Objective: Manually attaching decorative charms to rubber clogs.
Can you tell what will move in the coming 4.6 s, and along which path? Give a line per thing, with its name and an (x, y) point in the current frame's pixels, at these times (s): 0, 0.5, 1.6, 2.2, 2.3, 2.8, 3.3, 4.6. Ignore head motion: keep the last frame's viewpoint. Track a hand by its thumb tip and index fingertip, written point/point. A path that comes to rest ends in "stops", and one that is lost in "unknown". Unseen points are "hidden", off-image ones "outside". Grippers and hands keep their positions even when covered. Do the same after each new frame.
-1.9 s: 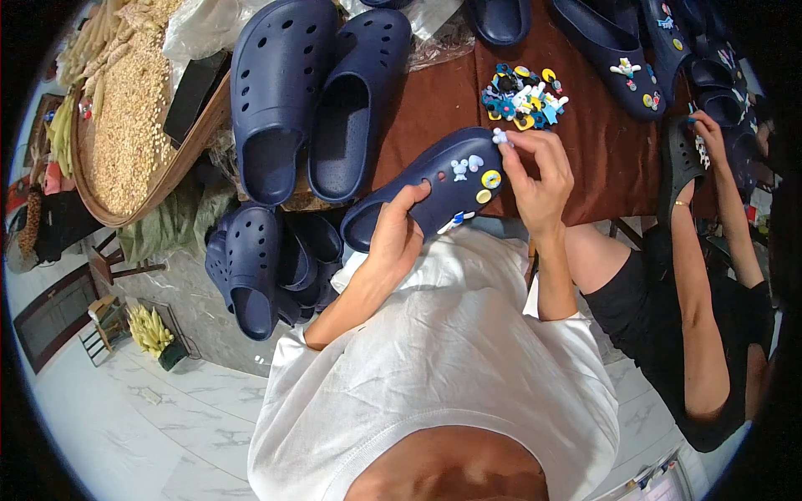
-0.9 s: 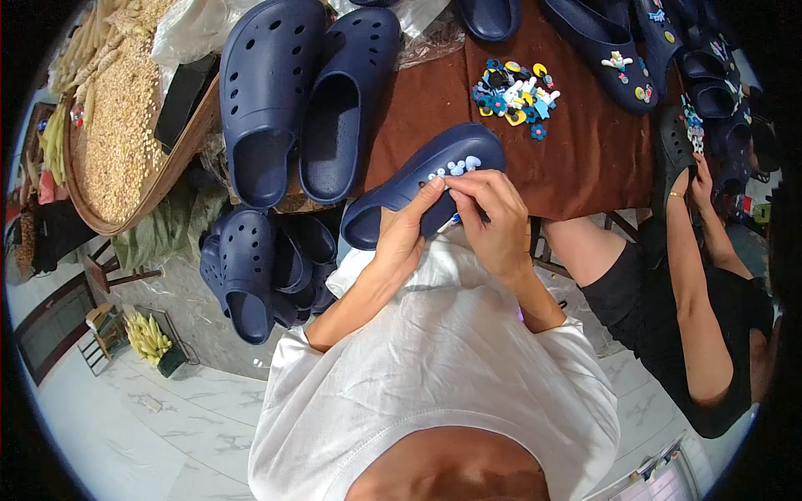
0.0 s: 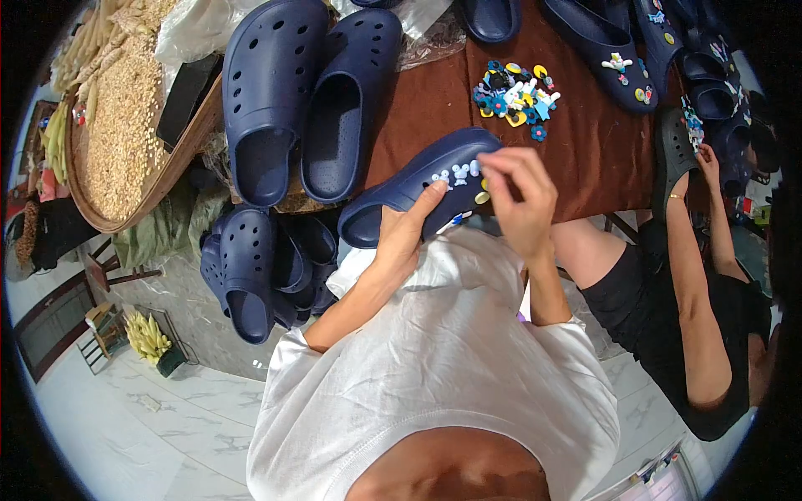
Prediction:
navy clog with mouse and yellow ring charms: (421, 183) (424, 184) (428, 176) (427, 176) (428, 176) (429, 174) (435, 174) (440, 171)
pale blue mouse charm: (441, 179) (441, 176) (448, 174) (458, 173) (458, 172) (451, 172) (445, 171) (415, 151)
small yellow round charm: hidden hidden (437, 183) (445, 185) (444, 183) (435, 180) (429, 178) (403, 162)
left hand: (441, 185)/(438, 176) (402, 187)/(428, 175) (422, 183)/(442, 184) (430, 180)/(443, 181) (429, 180)/(442, 180) (435, 181)/(445, 182) (430, 172)/(435, 169) (395, 153)/(424, 153)
right hand: (488, 170)/(485, 160) (491, 118)/(494, 103) (440, 190)/(450, 186) (447, 192)/(452, 185) (446, 192)/(451, 182) (448, 191)/(446, 174) (493, 188)/(491, 179) (470, 139)/(482, 102)

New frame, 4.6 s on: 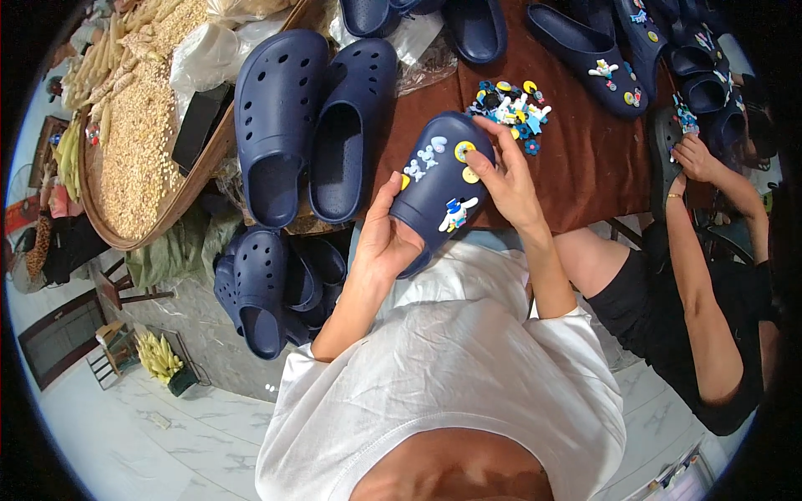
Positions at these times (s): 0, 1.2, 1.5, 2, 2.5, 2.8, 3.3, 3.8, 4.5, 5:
navy clog with mouse and yellow ring charms: (439, 188) (492, 112) (555, 42) (522, 9) (527, 17) stops
navy rubber clog: (417, 5) (417, 5) (417, 5) (417, 5) (417, 5) outside (443, 63) (438, 157) stops
pale blue mouse charm: (414, 170) (460, 90) outside hidden hidden hidden hidden hidden hidden hidden
small yellow round charm: (403, 182) (450, 106) (526, 0) hidden hidden hidden hidden hidden hidden hidden
left hand: (395, 173)/(423, 173) (421, 143)/(472, 138) (433, 167)/(438, 150) (429, 171)/(435, 157) (432, 179)/(438, 163) (432, 175)/(439, 159) (409, 165)/(413, 146) (412, 198)/(392, 165) (406, 215)/(400, 186) (456, 185)/(447, 160)
right hand: (463, 156)/(474, 120) (471, 215)/(492, 172) (547, 99)/(552, 86) (540, 27)/(539, 36) (436, 27)/(455, 14) outside (459, 157)/(462, 126) (448, 243)/(449, 208) (489, 211)/(490, 207) (509, 144)/(521, 137)

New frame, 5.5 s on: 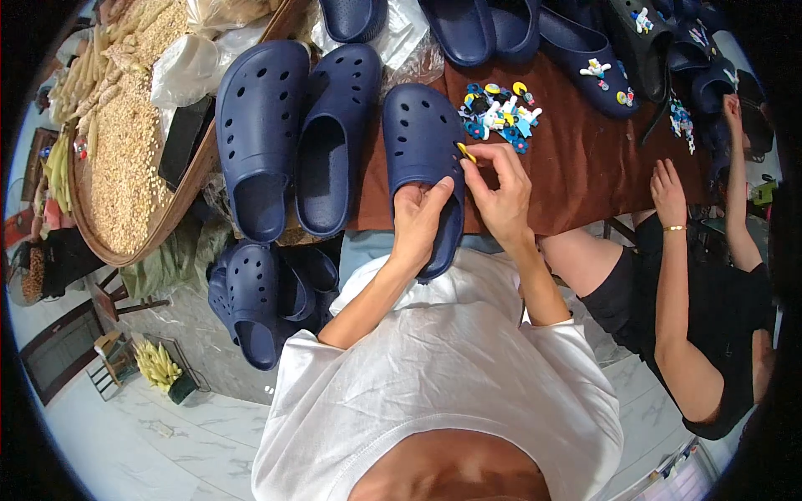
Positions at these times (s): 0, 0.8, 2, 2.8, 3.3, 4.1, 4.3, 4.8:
navy rubber clog: (425, 175) (415, 188) (418, 195) stops
yellow heart charm: (466, 153) (445, 187) (444, 199) (455, 205) stops
white bunny charm: hidden hidden hidden hidden hidden (491, 149) (489, 137) (476, 157)
left hand: (446, 180)/(449, 165) (444, 193)/(430, 174) (443, 201)/(431, 180) (435, 192)/(441, 179) (434, 203)/(442, 183) stops
right hand: (467, 163)/(474, 152) (457, 190)/(455, 181) (494, 174)/(499, 162) (500, 154)/(501, 145) (490, 122)/(500, 115) (497, 150)/(498, 142) (494, 142)/(494, 135) (485, 155)/(484, 147)

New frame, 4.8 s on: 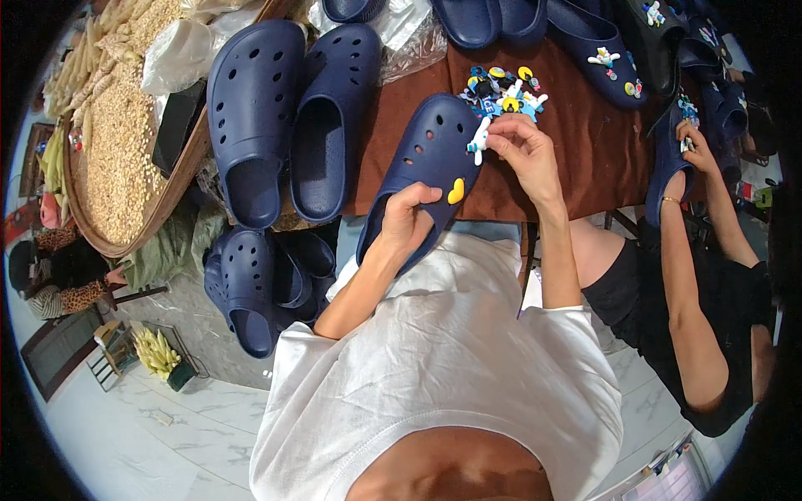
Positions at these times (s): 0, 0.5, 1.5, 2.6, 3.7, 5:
navy rubber clog: (421, 180) (409, 184) (398, 188) (398, 193) (408, 194) (395, 196)
yellow heart charm: (456, 190) (448, 200) (447, 203) (444, 212) (435, 213) (442, 218)
white bunny charm: (479, 140) (460, 159) (458, 161) (457, 170) (452, 172) (463, 180)
blue flower charm: hidden hidden hidden hidden (487, 142) (458, 152)
left hand: (434, 192)/(443, 163) (427, 200)/(433, 194) (435, 190)/(441, 184) (434, 192)/(439, 181) (400, 184)/(415, 168) (426, 204)/(433, 189)
right hand: (488, 138)/(487, 130) (468, 157)/(469, 152) (461, 165)/(473, 139) (455, 178)/(460, 124) (497, 132)/(494, 124) (460, 150)/(468, 128)

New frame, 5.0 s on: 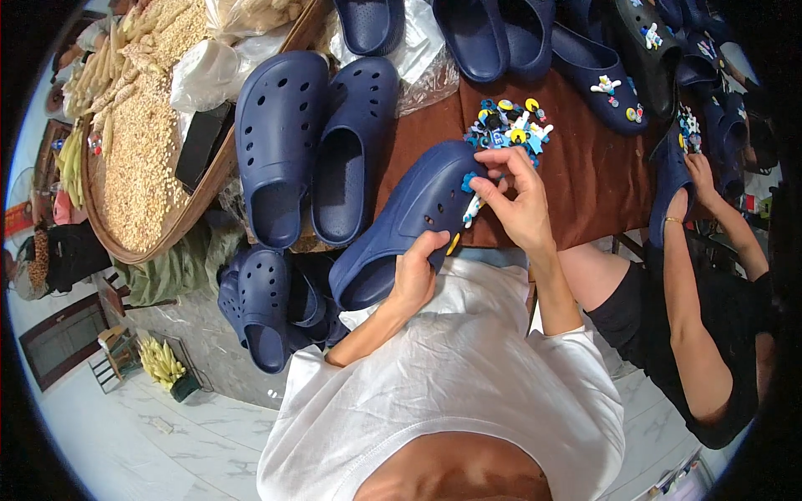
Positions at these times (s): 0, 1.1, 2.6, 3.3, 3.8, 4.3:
navy rubber clog: (411, 223) (406, 234) (412, 245) (411, 235) (413, 223) (413, 223)
yellow heart charm: (454, 244) (450, 259) hidden (445, 261) (444, 247) (447, 246)
white bunny charm: (474, 209) (473, 227) (476, 236) (465, 228) (463, 210) (465, 210)
blue flower charm: (470, 183) (475, 198) (472, 206) (449, 192) (443, 179) (447, 181)
left hand: (440, 231)/(446, 217) (441, 254)/(448, 233) (443, 271)/(455, 249) (421, 238)/(436, 209) (413, 219)/(426, 203) (418, 220)/(430, 208)
right hand: (472, 181)/(479, 161) (473, 199)/(472, 152) (470, 207)/(465, 165) (457, 196)/(463, 160) (471, 154)/(479, 139) (493, 165)/(489, 160)

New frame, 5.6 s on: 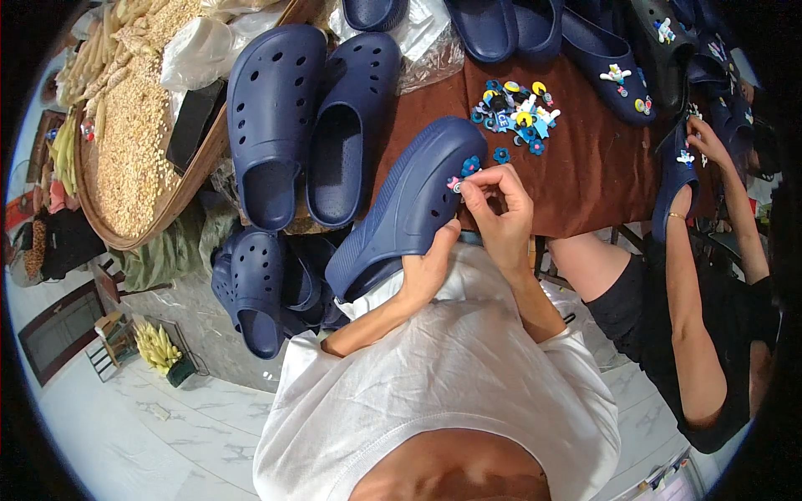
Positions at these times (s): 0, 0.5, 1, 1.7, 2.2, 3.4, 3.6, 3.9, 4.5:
navy rubber clog: (410, 207) (410, 213) (412, 215) (413, 221) (422, 211) (425, 201) stops
blue flower charm: (471, 167) (473, 174) (464, 175) (451, 182) (452, 167) (472, 170) stops
pink bow lollipop charm: (455, 184) (456, 190) (447, 187) (437, 185) (433, 177) (452, 181) stops
small pale blue charm: hidden hidden hidden hidden (519, 139) (440, 196) stops
left hand: (450, 222)/(451, 214) (454, 230)/(454, 223) (436, 220)/(440, 197) (424, 218)/(429, 203) (414, 204)/(423, 197) (431, 204)/(434, 193) (433, 203)/(436, 192) (434, 202)/(436, 189) (431, 197)/(436, 187)
right hand: (463, 183)/(466, 184) (461, 187)/(468, 189) (463, 198)/(471, 173) (439, 192)/(446, 175) (518, 150)/(523, 139) (447, 203)/(449, 194) (448, 202)/(449, 192) (447, 208)/(447, 199) (445, 211)/(448, 195)

